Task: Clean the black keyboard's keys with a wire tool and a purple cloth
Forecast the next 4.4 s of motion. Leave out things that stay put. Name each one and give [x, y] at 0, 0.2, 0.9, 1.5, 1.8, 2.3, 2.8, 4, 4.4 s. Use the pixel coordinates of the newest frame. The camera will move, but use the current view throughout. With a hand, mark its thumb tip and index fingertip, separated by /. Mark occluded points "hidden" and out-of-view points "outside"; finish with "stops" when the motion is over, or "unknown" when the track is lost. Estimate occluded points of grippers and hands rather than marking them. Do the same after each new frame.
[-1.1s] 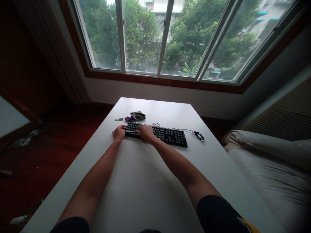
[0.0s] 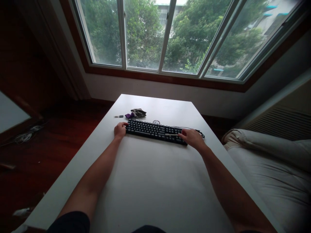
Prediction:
thin wire cleaning tool: [174, 135] [161, 137] [134, 136] [144, 137] [136, 135] [152, 139] [162, 141] [194, 137] [191, 133]
left hand: [123, 127]/[128, 124] [123, 127]/[128, 124] [123, 127]/[128, 125] [123, 127]/[128, 125] [124, 127]/[129, 125] [129, 126]/[129, 124] [135, 128]/[133, 123] stops
right hand: [179, 134]/[183, 137] [169, 136]/[169, 138] [140, 137]/[140, 138] [149, 139]/[150, 140] [141, 137]/[141, 138] [159, 141]/[158, 142] [169, 145]/[170, 146] [195, 138]/[196, 140] [191, 133]/[193, 135]

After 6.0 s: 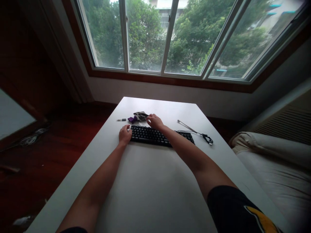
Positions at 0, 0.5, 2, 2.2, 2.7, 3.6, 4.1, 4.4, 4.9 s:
purple cloth: [132, 120] [129, 119] [144, 128] [145, 126] [146, 126] [144, 126] [142, 127] [143, 125] [144, 124]
left hand: [130, 130]/[130, 126] [126, 129]/[128, 128] [143, 129]/[144, 128] [145, 131]/[146, 128] [144, 125]/[144, 125] [141, 124]/[139, 118] [139, 128]/[142, 122] [139, 126]/[140, 125] [134, 124]/[135, 126]
right hand: [148, 122]/[146, 121] [129, 121]/[131, 119] [147, 124]/[145, 125] [149, 123]/[147, 123] [147, 120]/[149, 124] [148, 125]/[148, 122] [145, 132]/[143, 127] [147, 127]/[147, 125] [145, 125]/[146, 124]

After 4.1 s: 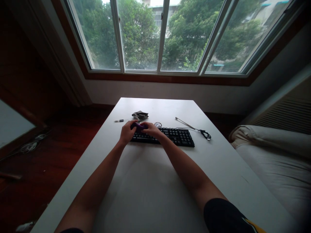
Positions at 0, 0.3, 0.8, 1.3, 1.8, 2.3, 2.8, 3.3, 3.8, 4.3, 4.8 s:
purple cloth: [139, 127] [140, 125] [141, 124] [133, 121] [127, 135] [130, 123] [127, 132] [132, 128] [137, 123] [139, 127] [140, 125]
left hand: [136, 127]/[138, 121] [135, 126]/[136, 125] [130, 125]/[132, 126] [125, 131]/[128, 128] [125, 131]/[128, 128] [125, 131]/[128, 128] [124, 131]/[128, 128] [125, 129]/[128, 127] [137, 127]/[135, 127] [136, 127]/[136, 126] [132, 128]/[136, 128]
right hand: [142, 131]/[140, 127] [144, 126]/[144, 125] [142, 125]/[143, 123] [134, 124]/[133, 123] [130, 139]/[127, 138] [133, 123]/[132, 123] [131, 134]/[127, 134] [135, 130]/[133, 129] [139, 128]/[139, 123] [142, 126]/[141, 125] [139, 127]/[139, 124]

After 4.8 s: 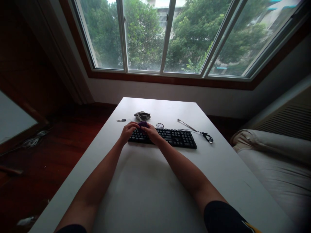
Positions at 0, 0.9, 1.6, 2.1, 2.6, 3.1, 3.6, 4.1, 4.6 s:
purple cloth: [143, 125] [132, 131] [139, 123] [135, 136] [131, 130] [142, 130] [160, 133] [172, 124] [157, 124]
left hand: [135, 127]/[139, 128] [133, 141]/[132, 126] stops
right hand: [142, 127]/[142, 125] [135, 129]/[132, 129] [138, 125]/[137, 125] [137, 135]/[134, 135] [132, 128]/[130, 128] [144, 131]/[139, 131] [163, 133]/[157, 132] [173, 124]/[173, 121] unknown

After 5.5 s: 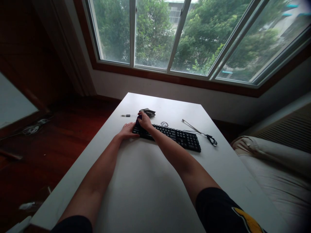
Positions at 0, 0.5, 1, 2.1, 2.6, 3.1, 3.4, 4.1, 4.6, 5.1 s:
purple cloth: [139, 118] [139, 120] [157, 124] [168, 124] [139, 122] [158, 128] [168, 131] [188, 136] [202, 138] [199, 137]
right hand: [139, 119]/[138, 115] [139, 120]/[139, 119] [156, 124]/[156, 123] [168, 125]/[166, 123] [139, 121]/[137, 121] [158, 129]/[156, 127] [169, 132]/[167, 130] [190, 135]/[188, 134] [202, 138]/[201, 136] [200, 137]/[198, 136]

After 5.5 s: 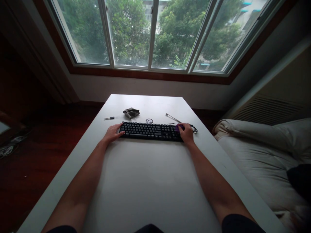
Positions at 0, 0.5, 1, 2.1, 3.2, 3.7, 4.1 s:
purple cloth: [180, 127] [185, 129] [182, 130] [174, 132] [179, 129] [178, 131] [180, 129]
right hand: [180, 127]/[178, 125] [185, 128]/[183, 127] [182, 129]/[181, 128] [173, 132]/[172, 132] [178, 129]/[179, 124] [177, 130]/[176, 128] [181, 128]/[181, 129]

